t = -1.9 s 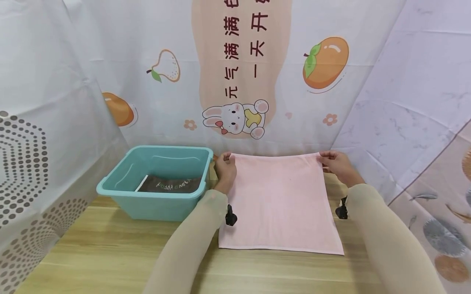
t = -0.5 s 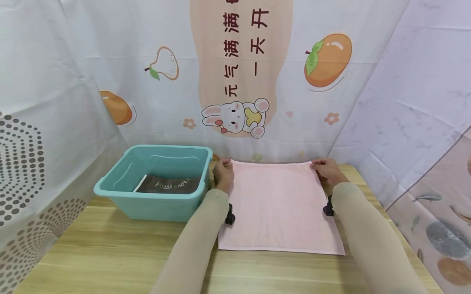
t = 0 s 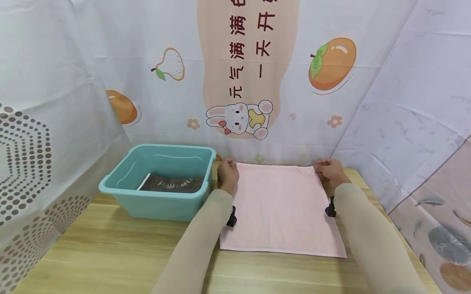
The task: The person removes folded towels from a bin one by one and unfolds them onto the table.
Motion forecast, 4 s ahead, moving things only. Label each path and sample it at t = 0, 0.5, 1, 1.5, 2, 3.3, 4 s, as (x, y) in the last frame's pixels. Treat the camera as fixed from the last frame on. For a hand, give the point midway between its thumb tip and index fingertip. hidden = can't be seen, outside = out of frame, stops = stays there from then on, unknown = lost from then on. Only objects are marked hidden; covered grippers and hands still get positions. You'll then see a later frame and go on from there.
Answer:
left hand: (232, 163) (240, 155) (249, 149) (257, 145) (247, 141) (203, 153) (193, 172)
right hand: (316, 167) (310, 156) (298, 153) (279, 155) (256, 164) (200, 180) (202, 177)

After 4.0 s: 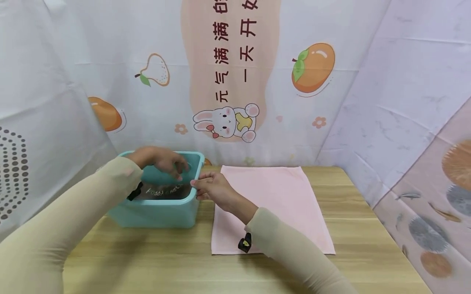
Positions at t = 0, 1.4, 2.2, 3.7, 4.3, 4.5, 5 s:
left hand: (181, 177) (180, 190) (177, 196) (173, 197) (171, 198) (170, 197) (168, 193)

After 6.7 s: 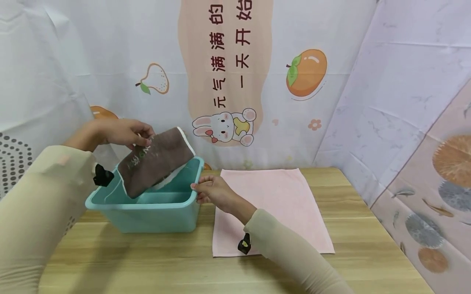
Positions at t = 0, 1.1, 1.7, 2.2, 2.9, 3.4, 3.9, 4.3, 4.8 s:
brown towel with white trim: (156, 162) (163, 136) (200, 141) (229, 162) (276, 193) (276, 222) (264, 235) stops
left hand: (146, 144) (157, 107) (188, 116) (220, 139) (268, 171) (261, 199) (246, 219) (250, 202) (244, 208)
right hand: (189, 187) (192, 185) (233, 189) (266, 188) unknown

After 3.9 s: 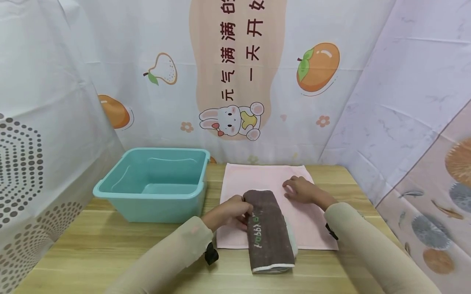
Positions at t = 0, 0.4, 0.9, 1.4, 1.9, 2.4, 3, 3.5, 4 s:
brown towel with white trim: (269, 229) (270, 226) (269, 228) (269, 228) (268, 228) (268, 227) (269, 230) (272, 229) (298, 233)
left hand: (251, 214) (256, 197) (250, 203) (257, 207) (249, 208) (250, 212) (251, 215) (255, 212) (279, 216)
right hand: (284, 192) (284, 192) (284, 196) (276, 204) (275, 208) (274, 214) (277, 217) (280, 215) (304, 217)

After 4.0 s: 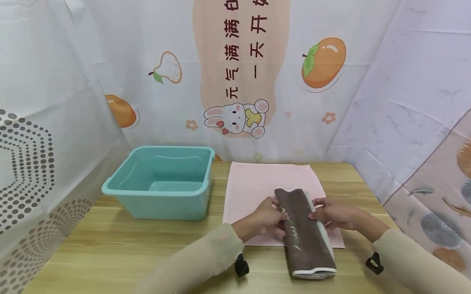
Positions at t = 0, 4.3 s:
brown towel with white trim: (303, 231) (356, 237)
left hand: (284, 214) (352, 255)
right hand: (309, 215) (365, 227)

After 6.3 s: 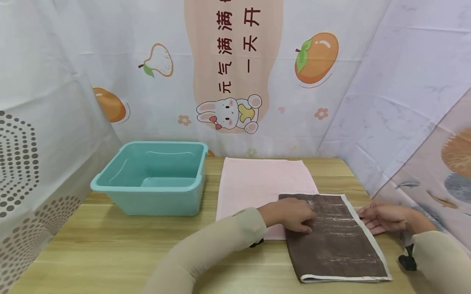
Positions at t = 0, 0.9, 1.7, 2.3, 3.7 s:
left hand: (311, 231) (362, 234) (360, 222) (353, 223) (346, 219)

